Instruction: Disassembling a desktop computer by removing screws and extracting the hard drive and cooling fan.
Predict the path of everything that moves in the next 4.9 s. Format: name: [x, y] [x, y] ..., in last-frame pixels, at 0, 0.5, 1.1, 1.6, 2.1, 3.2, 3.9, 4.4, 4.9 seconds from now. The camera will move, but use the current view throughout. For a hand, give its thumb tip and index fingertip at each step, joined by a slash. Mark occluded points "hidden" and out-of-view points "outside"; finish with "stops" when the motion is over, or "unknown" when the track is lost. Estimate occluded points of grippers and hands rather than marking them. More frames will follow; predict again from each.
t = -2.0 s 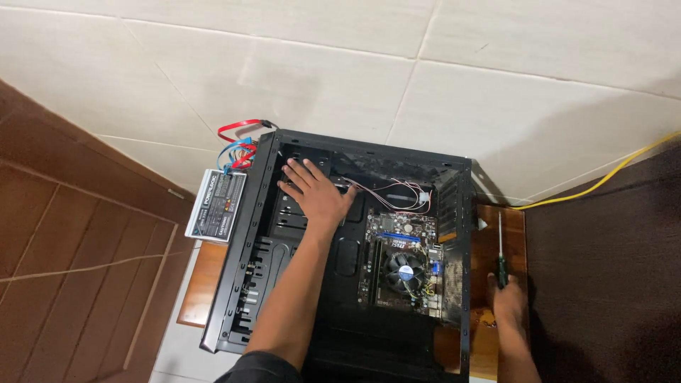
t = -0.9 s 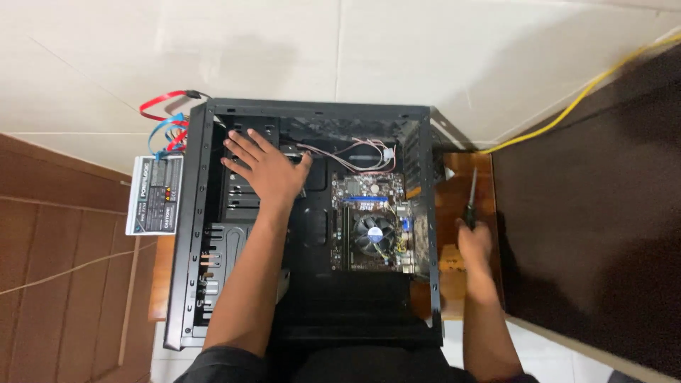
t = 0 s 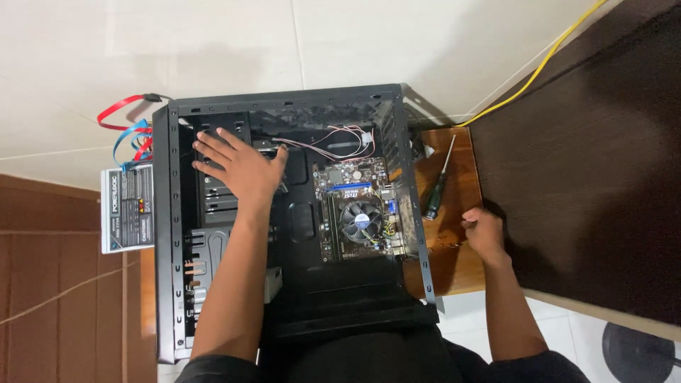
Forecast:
green-handled screwdriver: [441, 180] [441, 180] [441, 180] [441, 180] [441, 180] [443, 180] [418, 186] [438, 209] [438, 209]
left hand: [287, 148]/[220, 133] [286, 146]/[221, 131] [287, 148]/[222, 132] [286, 148]/[221, 131] [288, 144]/[222, 130] [327, 250]/[330, 261] unknown
right hand: [466, 226]/[464, 219] [466, 205]/[469, 195] [460, 164]/[460, 157] [459, 178]/[461, 175] [445, 182]/[458, 182] [438, 188]/[442, 194] [425, 197]/[445, 198] [416, 160]/[435, 135] [400, 164]/[419, 137]

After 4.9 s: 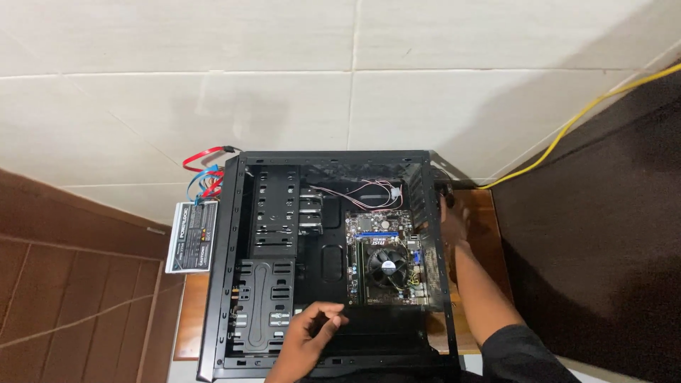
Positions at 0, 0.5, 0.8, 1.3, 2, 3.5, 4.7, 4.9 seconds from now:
black case cooling fan: [447, 199] [457, 195] [497, 208] outside [397, 315] [382, 323] [352, 281] [365, 271]
left hand: [338, 319]/[345, 310] [333, 313]/[340, 304] [337, 314]/[345, 304] [379, 380]/[410, 335] [366, 336]/[366, 291] [378, 361]/[378, 288] [351, 312]/[352, 258] [369, 306]/[365, 251]
right hand: [425, 220]/[442, 197] [462, 199]/[463, 188] [532, 219]/[508, 197] outside/[445, 382] [391, 361]/[422, 288] [383, 363]/[391, 282] [467, 286]/[467, 280] [499, 285]/[510, 279]

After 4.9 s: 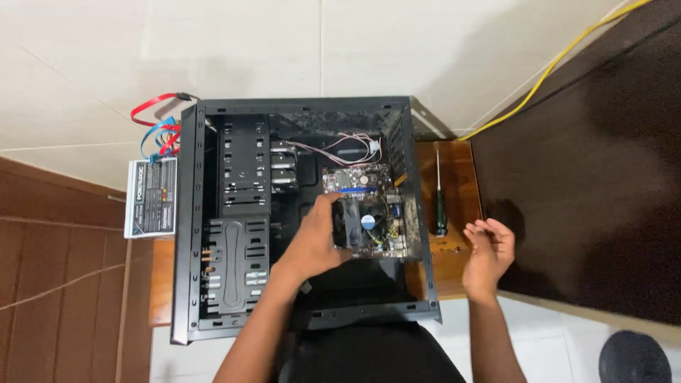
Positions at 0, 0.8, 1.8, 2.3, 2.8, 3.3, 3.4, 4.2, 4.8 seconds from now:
black case cooling fan: [345, 223] [386, 213] [388, 219] [382, 214] [379, 214] [374, 209] [372, 212] [347, 194] [372, 233]
left hand: [350, 257]/[345, 202] [388, 241]/[384, 196] [390, 246]/[389, 198] [385, 243]/[382, 193] [384, 242]/[375, 194] [381, 237]/[373, 191] [379, 238]/[370, 186] [346, 205]/[334, 165] [373, 197]/[378, 198]
right hand: [478, 231]/[489, 224] [453, 252]/[449, 246] [423, 255]/[427, 253] [428, 235]/[426, 229] [422, 224]/[417, 222] [436, 212]/[438, 208] [444, 207]/[444, 204] [449, 182]/[466, 189] [432, 228]/[441, 180]

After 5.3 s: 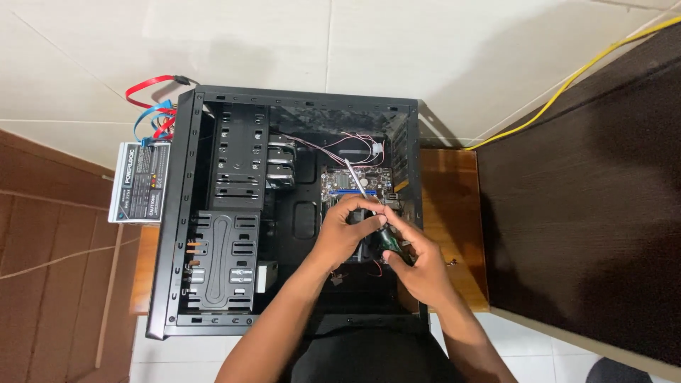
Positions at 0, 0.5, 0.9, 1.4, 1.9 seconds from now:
green-handled screwdriver: [376, 216] [378, 213] [429, 207] [407, 210] [446, 237]
black case cooling fan: [364, 236] [367, 237] [370, 243] [371, 256] [368, 246]
left hand: [384, 217]/[383, 207] [383, 214]/[384, 209] [381, 210]/[383, 213] [393, 219]/[393, 223] [373, 208]/[380, 214]
right hand: [387, 254]/[389, 207] [387, 255]/[396, 201] [394, 234]/[409, 207] [392, 231]/[402, 208] [454, 250]/[444, 234]

